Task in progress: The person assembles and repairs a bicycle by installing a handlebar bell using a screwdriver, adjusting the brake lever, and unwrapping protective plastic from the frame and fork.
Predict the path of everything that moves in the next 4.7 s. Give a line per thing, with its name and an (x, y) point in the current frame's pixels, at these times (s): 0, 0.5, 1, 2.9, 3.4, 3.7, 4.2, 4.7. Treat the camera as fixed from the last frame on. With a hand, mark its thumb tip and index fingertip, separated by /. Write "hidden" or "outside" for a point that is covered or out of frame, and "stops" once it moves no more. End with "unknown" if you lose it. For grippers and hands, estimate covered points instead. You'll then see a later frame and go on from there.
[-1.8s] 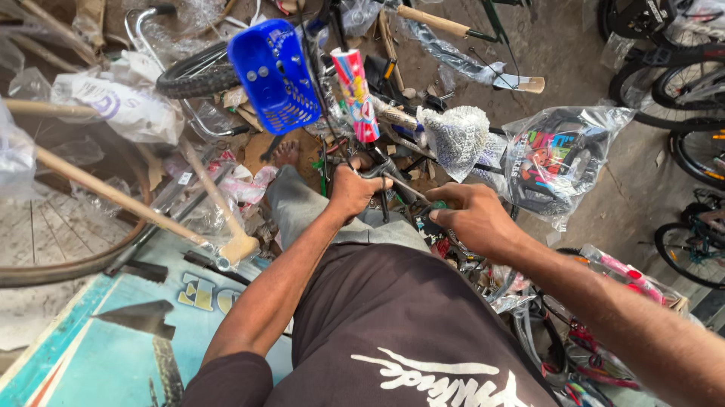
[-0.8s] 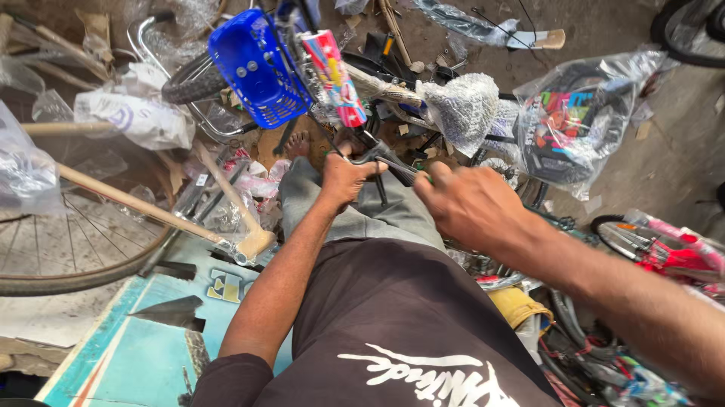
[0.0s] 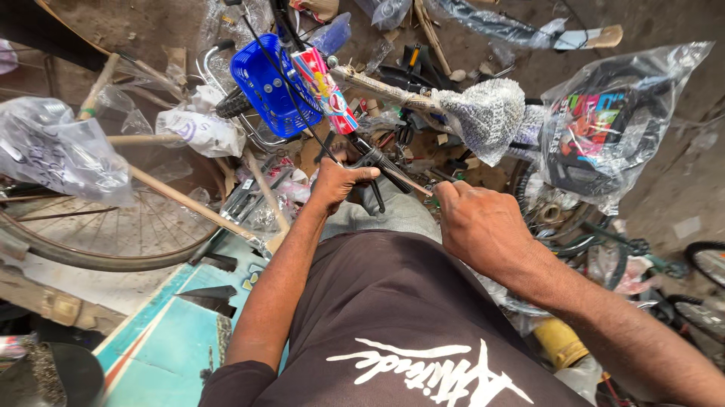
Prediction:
green-handled screwdriver: (424, 190) (421, 188) (382, 183) hidden hidden hidden (472, 173) (453, 162)
child's bicycle with blue basket: (391, 93) (398, 91) (383, 96) (371, 106) (376, 97) (378, 95) (386, 99) (387, 95)
left hand: (377, 173)/(371, 159) (374, 176)/(370, 159) (379, 172)/(372, 161) (396, 169)/(394, 162) (403, 168)/(400, 156) (399, 164)/(396, 150) (379, 160)/(378, 154) (365, 164)/(361, 162)
right hand: (447, 212)/(448, 199) (438, 205)/(431, 186) (402, 217)/(399, 190) unknown

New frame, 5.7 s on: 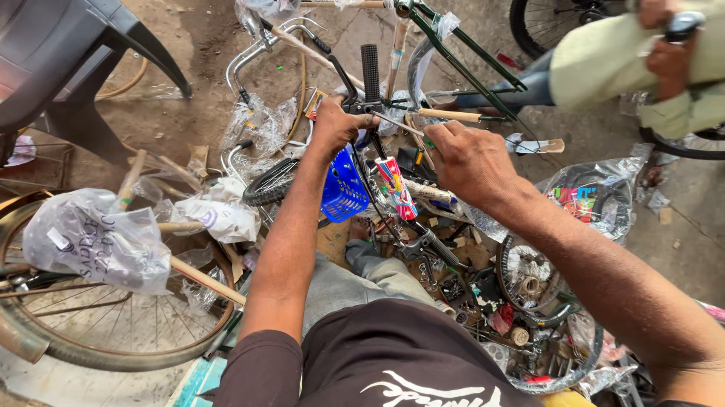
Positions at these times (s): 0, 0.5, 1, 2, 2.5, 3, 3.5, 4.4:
green-handled screwdriver: (417, 132) (398, 113) (389, 115) (399, 123) (379, 116) (411, 189) (476, 278) (493, 283)
black bicycle bell: (683, 25) (683, 25) hidden hidden hidden hidden hidden (556, 127)
left hand: (377, 121)/(363, 108) (379, 121)/(370, 112) (382, 121)/(368, 109) (384, 123)/(369, 106) (383, 125)/(368, 109) (374, 145)/(357, 132) (515, 8)/(498, 14) (483, 82)/(482, 87)
right hand: (433, 151)/(432, 132) (423, 130)/(416, 115) (408, 138)/(419, 132) (421, 140)/(407, 118) (403, 142)/(411, 137) (430, 208)/(423, 190) (481, 295)/(481, 285) (493, 295)/(495, 287)

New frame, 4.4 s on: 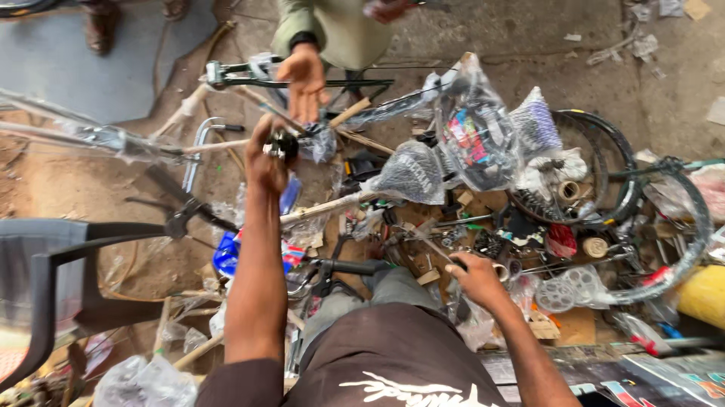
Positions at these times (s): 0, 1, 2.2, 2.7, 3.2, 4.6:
green-handled screwdriver: (443, 253) (229, 333) (239, 354) (271, 331) (283, 324) (298, 331)
black bicycle bell: (282, 146) outside outside outside outside (120, 397)
left hand: (263, 120)/(275, 119) (34, 396)/(46, 359) (142, 351)/(75, 364) (172, 351)/(119, 361) (192, 341)/(166, 314) (238, 325)/(198, 308)
right hand: (447, 267)/(449, 255) (262, 347)/(243, 325) (272, 380)/(261, 350) (308, 359)/(296, 334) (305, 359)/(298, 333) (334, 345)/(314, 331)

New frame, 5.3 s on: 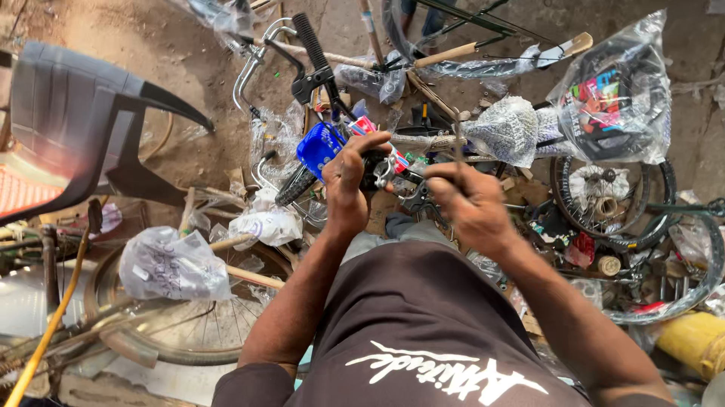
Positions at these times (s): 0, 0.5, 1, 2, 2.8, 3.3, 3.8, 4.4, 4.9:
green-handled screwdriver: (459, 164) (486, 169) (533, 185) (514, 186) (510, 185) (488, 197) (481, 192) (472, 200) (492, 194)
black bicycle bell: (375, 168) (454, 195) (482, 202) (471, 186) (464, 178) (467, 178) (455, 176) (460, 182) (452, 172)
left hand: (354, 154)/(382, 137) (484, 225)/(478, 164) (507, 225)/(502, 176) (498, 214)/(490, 155) (492, 204)/(488, 150) (495, 209)/(484, 147) (486, 208)/(471, 146) (496, 214)/(478, 154) (468, 158)/(462, 152)
right hand: (433, 185)/(426, 183) (470, 175)/(458, 178) (497, 197)/(494, 188) (485, 181)/(473, 175) (476, 176)/(470, 167) (473, 171)/(466, 163) (469, 167)/(458, 162) (471, 165)/(460, 170) (474, 172)/(471, 168)

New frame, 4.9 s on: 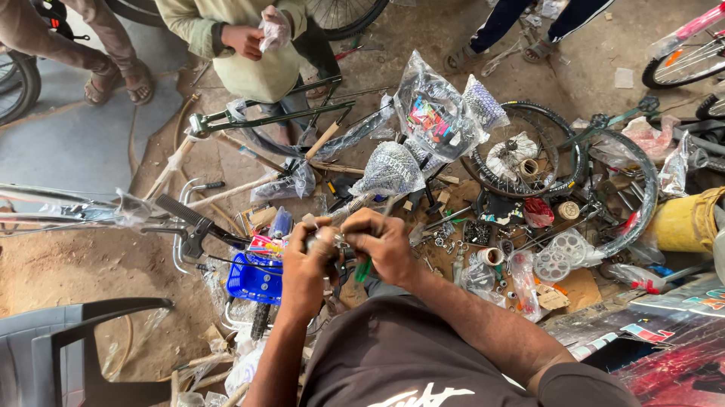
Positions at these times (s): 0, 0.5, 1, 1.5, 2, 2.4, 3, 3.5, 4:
green-handled screwdriver: (373, 241) (350, 242) (341, 237) (361, 220) (356, 230) (357, 232) (361, 216) (353, 231) (351, 300)
black bicycle bell: (330, 244) (304, 250) (293, 259) (310, 246) (313, 245) (309, 246) (315, 238) (299, 250) (251, 286)
child's bicycle with blue basket: (346, 209) (346, 209) (346, 209) (346, 209) (346, 209) (346, 209) (346, 209) (346, 212) (342, 228)
left hand: (325, 231)/(330, 224) (286, 244)/(294, 236) (274, 243)/(280, 249) (283, 229)/(292, 236) (289, 226)/(295, 235) (286, 227)/(292, 235) (295, 222)/(300, 230) (271, 245)/(287, 230) (235, 286)/(241, 280)
right hand: (349, 233)/(344, 231) (329, 229)/(324, 235) (315, 245)/(312, 246) (330, 234)/(327, 231) (330, 229)/(324, 230) (330, 227)/(323, 227) (330, 226)/(327, 225) (349, 235)/(365, 241) (362, 321)/(363, 311)

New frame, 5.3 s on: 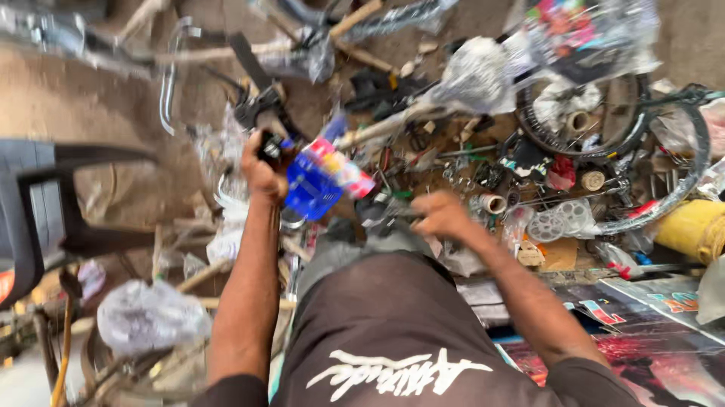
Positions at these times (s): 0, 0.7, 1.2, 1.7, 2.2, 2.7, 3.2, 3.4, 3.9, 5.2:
green-handled screwdriver: hidden hidden hidden hidden hidden (438, 265) (362, 199) (356, 178) (420, 204) (346, 294)
black bicycle bell: (273, 148) (309, 92) (335, 64) (317, 75) (318, 89) (281, 135) outside outside (384, 11) (422, 269)
child's bicycle with blue basket: (391, 122) (419, 94) (449, 66) (451, 69) (442, 74) (421, 85) (420, 82) (429, 90) (480, 126) (503, 241)
left hand: (251, 134)/(262, 133) (330, 80)/(328, 83) (359, 53)/(352, 51) (335, 68)/(328, 68) (328, 93)/(328, 90) (286, 158)/(289, 136) (322, 5)/outside outside (416, 21)/(409, 17) (398, 268)/(428, 283)
right hand: (414, 225)/(418, 213) (465, 189)/(476, 183) (484, 171)/(494, 160) (470, 173)/(479, 161) (459, 184)/(470, 169) (444, 241)/(437, 244) (400, 192)/(386, 188) (399, 173)/(382, 160) (466, 205)/(443, 188) (354, 291)/(344, 285)

